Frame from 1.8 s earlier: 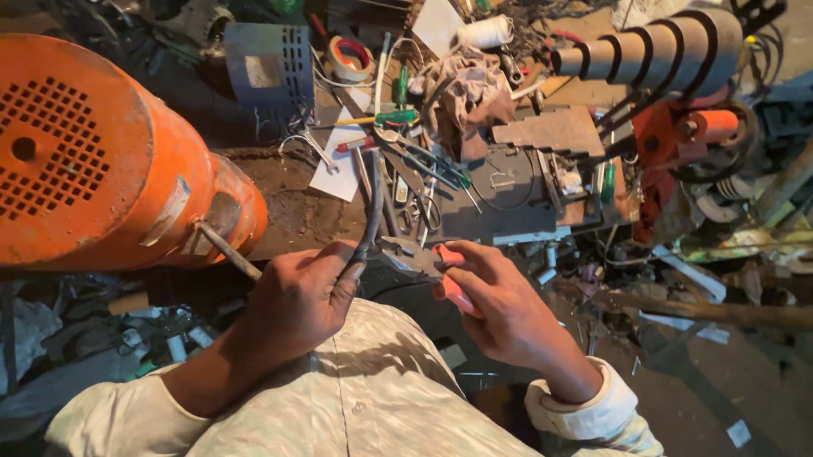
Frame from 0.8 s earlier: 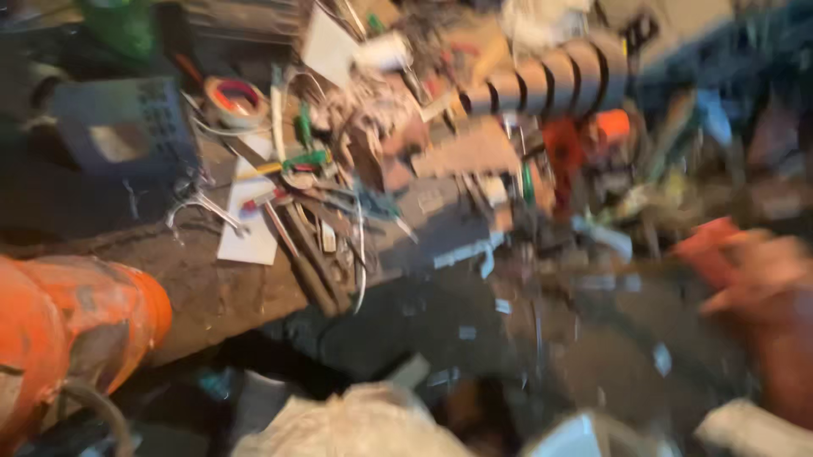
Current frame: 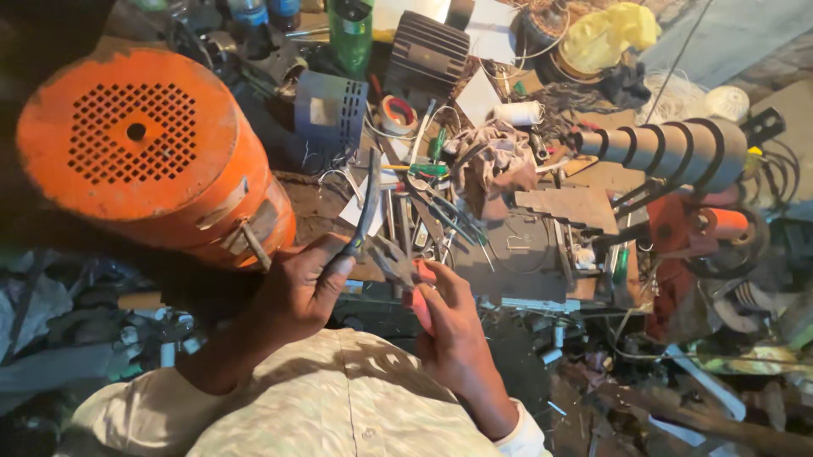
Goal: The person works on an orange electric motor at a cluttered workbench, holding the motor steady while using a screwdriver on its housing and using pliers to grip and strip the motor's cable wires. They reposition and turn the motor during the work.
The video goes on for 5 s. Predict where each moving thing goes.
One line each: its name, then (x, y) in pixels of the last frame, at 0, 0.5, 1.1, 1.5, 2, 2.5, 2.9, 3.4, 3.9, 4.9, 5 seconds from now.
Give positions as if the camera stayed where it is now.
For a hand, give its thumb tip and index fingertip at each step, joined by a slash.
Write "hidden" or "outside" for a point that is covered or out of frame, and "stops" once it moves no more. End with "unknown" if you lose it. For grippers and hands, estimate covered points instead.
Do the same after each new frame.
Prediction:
red-handled pliers: (412, 278) (414, 285) (421, 285) (419, 286) (428, 303) (486, 318) (517, 326) (450, 309) (428, 336) (453, 294) (473, 294)
grey motor cable with coloured wires: (352, 248) (366, 258) (366, 272) (364, 280) (343, 332) (339, 340) (348, 253) (363, 222) (398, 212) (401, 262) (404, 263)
left hand: (344, 264)/(352, 254) (360, 269)/(368, 244) (359, 283)/(367, 256) (354, 298)/(362, 275) (326, 335)/(295, 350) (325, 336)/(315, 356) (329, 254)/(355, 278) (356, 244)/(367, 243) (414, 223)/(403, 223) (389, 264)/(390, 255) (390, 259)/(395, 251)
right hand: (435, 334)/(420, 284) (439, 337)/(416, 297) (441, 317)/(433, 277) (429, 301)/(432, 260) (443, 313)/(452, 253) (552, 299)/(566, 269) (494, 366)/(493, 340) (435, 349)/(443, 298) (397, 374)/(418, 331) (385, 334)/(449, 282) (419, 327)/(473, 277)

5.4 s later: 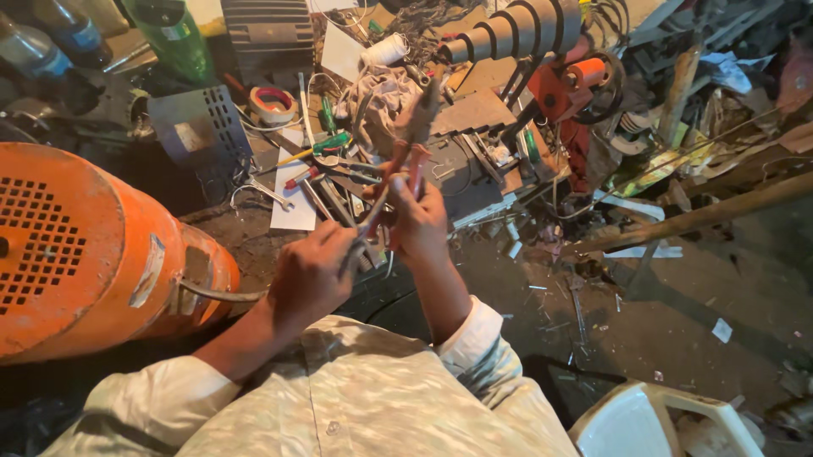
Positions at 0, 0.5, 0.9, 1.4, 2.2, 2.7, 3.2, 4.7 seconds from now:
red-handled pliers: (413, 150) (425, 154) (370, 251) (366, 250) (372, 262) (429, 256) (692, 101) (393, 294)
grey motor cable with coloured wires: (356, 244) (335, 208) (331, 193) (336, 194) (332, 224) (341, 319) hidden (345, 255)
left hand: (359, 251)/(358, 238) (342, 219)/(343, 212) (336, 208)/(328, 187) (333, 205)/(328, 187) (335, 233)/(336, 218) (324, 333)/(324, 332) unknown
right hand: (401, 180)/(387, 176) (398, 199)/(406, 163) (383, 307)/(371, 257) (378, 310)/(365, 256) (381, 285)/(386, 244) (456, 232)/(456, 212) (645, 132)/(673, 113) (422, 341)/(399, 304)

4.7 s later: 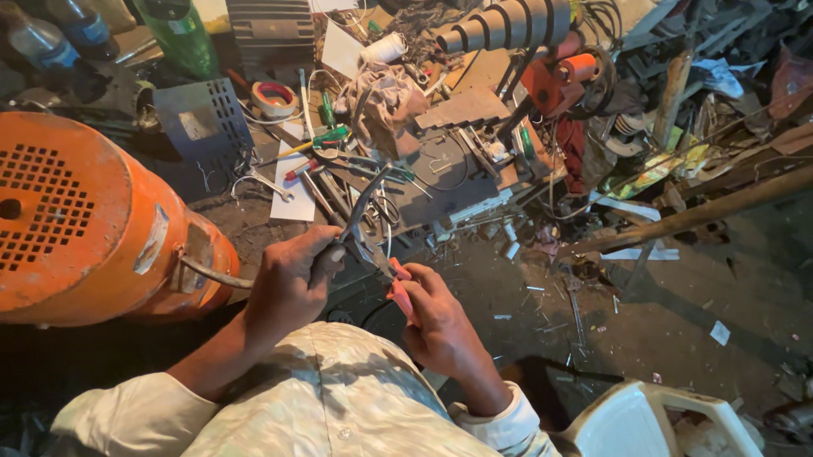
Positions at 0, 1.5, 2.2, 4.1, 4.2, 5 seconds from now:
red-handled pliers: (391, 277) (373, 255) (374, 263) (707, 52) (617, 139) (403, 259)
grey motor cable with coloured wires: (344, 235) (294, 210) (315, 229) (207, 268) (332, 254) (321, 256)
left hand: (338, 251)/(344, 239) (293, 226)/(296, 209) (310, 244)/(316, 213) (322, 274)/(321, 276) (315, 266)/(316, 266) (307, 272)/(311, 254)
right hand: (419, 323)/(397, 285) (401, 299)/(379, 270) (406, 309)/(376, 277) (638, 111)/(645, 87) (615, 173)/(617, 158) (450, 287)/(407, 263)

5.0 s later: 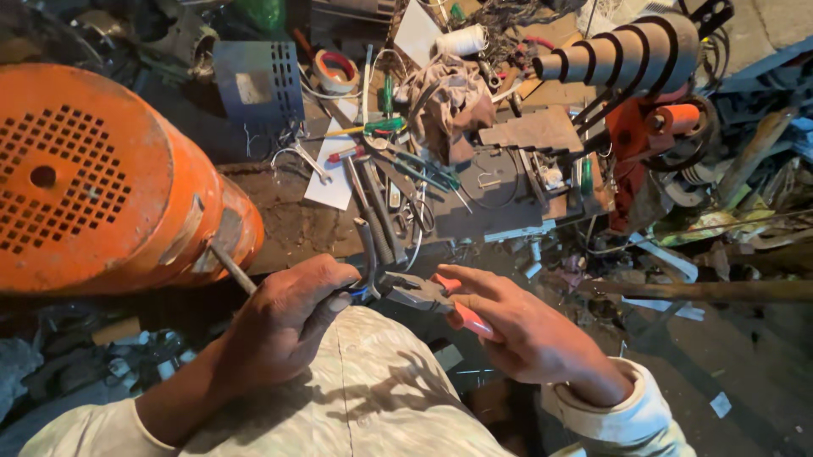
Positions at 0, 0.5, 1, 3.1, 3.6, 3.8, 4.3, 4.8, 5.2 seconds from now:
red-handled pliers: (442, 298) (444, 317) (439, 313) hidden hidden hidden (674, 261) (497, 266) (447, 282)
grey motor cable with coloured wires: (362, 287) (366, 319) (363, 322) hidden hidden (245, 280) (378, 223) (324, 252) (300, 266)
left hand: (344, 300)/(353, 283) (351, 327)/(360, 313) (350, 333)/(356, 319) unknown
right hand: (484, 340)/(447, 306) (488, 352)/(449, 312) (485, 332)/(459, 292) (659, 282)/(645, 260) unknown

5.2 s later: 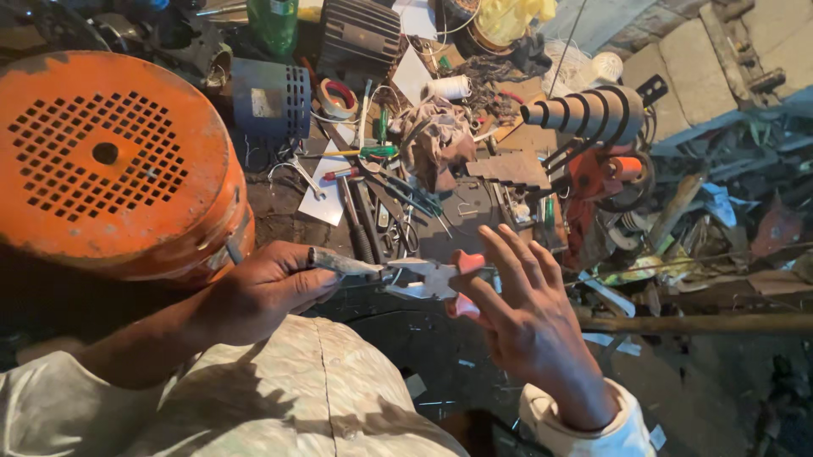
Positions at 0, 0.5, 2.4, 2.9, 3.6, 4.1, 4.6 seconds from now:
red-handled pliers: (451, 281) (441, 298) hidden hidden hidden (475, 288) (454, 309)
grey motor cable with coloured wires: (324, 259) (338, 300) hidden (259, 298) (371, 246) (388, 279) (377, 324)
left hand: (329, 277)/(359, 284) (333, 311)/(332, 319) unknown
right hand: (475, 311)/(465, 282) (478, 332)/(451, 298) unknown

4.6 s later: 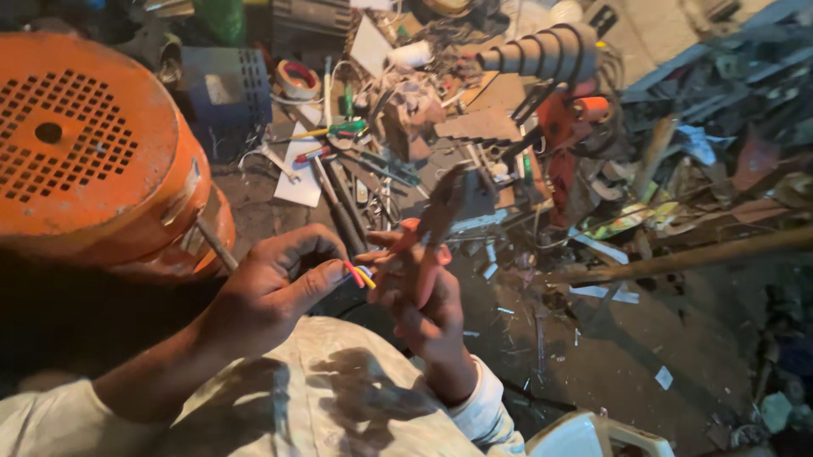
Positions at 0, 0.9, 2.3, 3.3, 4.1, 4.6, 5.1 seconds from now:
red-handled pliers: (426, 248) (434, 295) (405, 244) (407, 258) (422, 225) (396, 242) (400, 249)
grey motor cable with coloured wires: (352, 272) (377, 260) (312, 270) (271, 270) (368, 237) (295, 281) (306, 277)
left hand: (339, 267)/(339, 278) (381, 248)/(376, 258) (392, 227)/(386, 228) (391, 262)/(385, 269) (373, 231)/(371, 236) (372, 212)/(361, 212) (387, 237)/(381, 228)
right hand: (397, 302)/(383, 261) (422, 322)/(417, 294) (421, 288)/(397, 256) (442, 290)/(416, 281) (428, 271)/(401, 232) (418, 284)/(389, 246) (417, 285)/(392, 264)

